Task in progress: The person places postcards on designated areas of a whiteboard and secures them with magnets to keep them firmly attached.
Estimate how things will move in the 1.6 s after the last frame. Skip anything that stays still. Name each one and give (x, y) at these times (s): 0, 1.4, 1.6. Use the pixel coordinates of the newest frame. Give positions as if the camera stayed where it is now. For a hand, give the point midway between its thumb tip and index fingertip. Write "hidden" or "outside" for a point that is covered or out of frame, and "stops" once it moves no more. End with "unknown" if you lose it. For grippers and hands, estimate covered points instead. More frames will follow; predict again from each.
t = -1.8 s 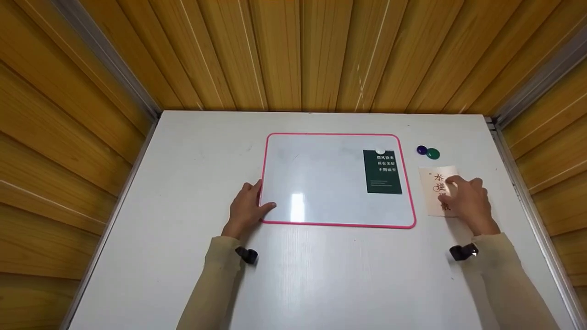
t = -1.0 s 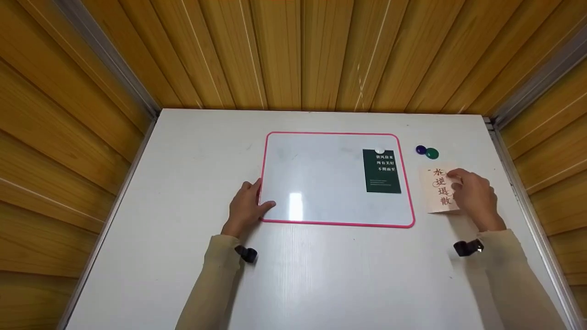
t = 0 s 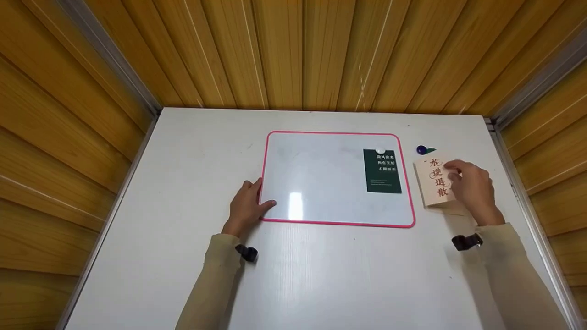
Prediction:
peach postcard with red characters: (437, 178) (412, 167) hidden
right hand: (453, 174) (426, 163) unknown

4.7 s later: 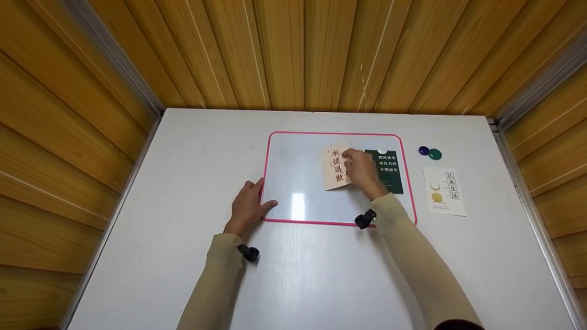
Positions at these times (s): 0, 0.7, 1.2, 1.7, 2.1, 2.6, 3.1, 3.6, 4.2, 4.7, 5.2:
right hand: (349, 162) (344, 170) (343, 173) (343, 173) (343, 173) (343, 172) (345, 167) (353, 163) (374, 155) (393, 150) (398, 150)

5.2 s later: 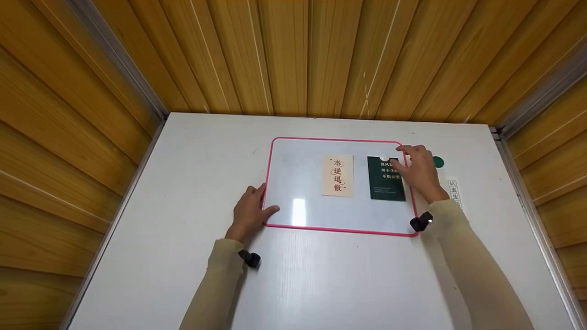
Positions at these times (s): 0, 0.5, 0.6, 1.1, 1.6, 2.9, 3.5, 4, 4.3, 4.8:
right hand: (400, 158) (410, 159) (413, 160) (423, 158) (431, 161) (440, 166) (440, 166) (443, 167) (443, 166) (441, 162)

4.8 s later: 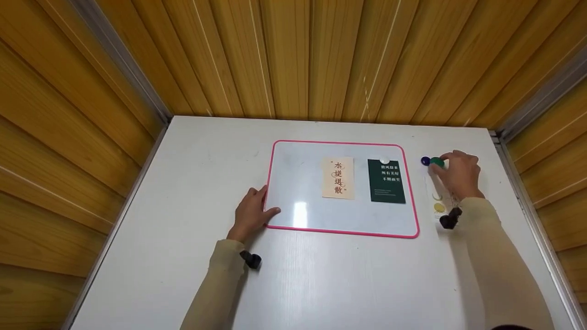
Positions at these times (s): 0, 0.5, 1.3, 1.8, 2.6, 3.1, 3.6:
green round magnet: (437, 162) (431, 158) (413, 152) (404, 151) (393, 150) (386, 149) hidden
right hand: (440, 165) (435, 160) (417, 155) (408, 154) (398, 153) (390, 152) unknown

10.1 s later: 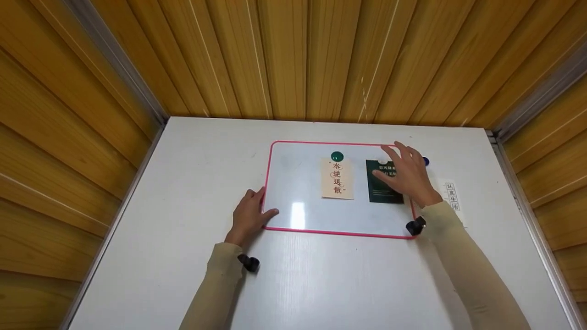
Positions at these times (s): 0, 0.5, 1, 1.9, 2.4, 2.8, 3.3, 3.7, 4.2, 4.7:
right hand: (383, 162) (410, 170) (429, 179) (436, 186) (438, 191) (438, 195) (438, 195) (437, 195) (437, 196) (445, 192)

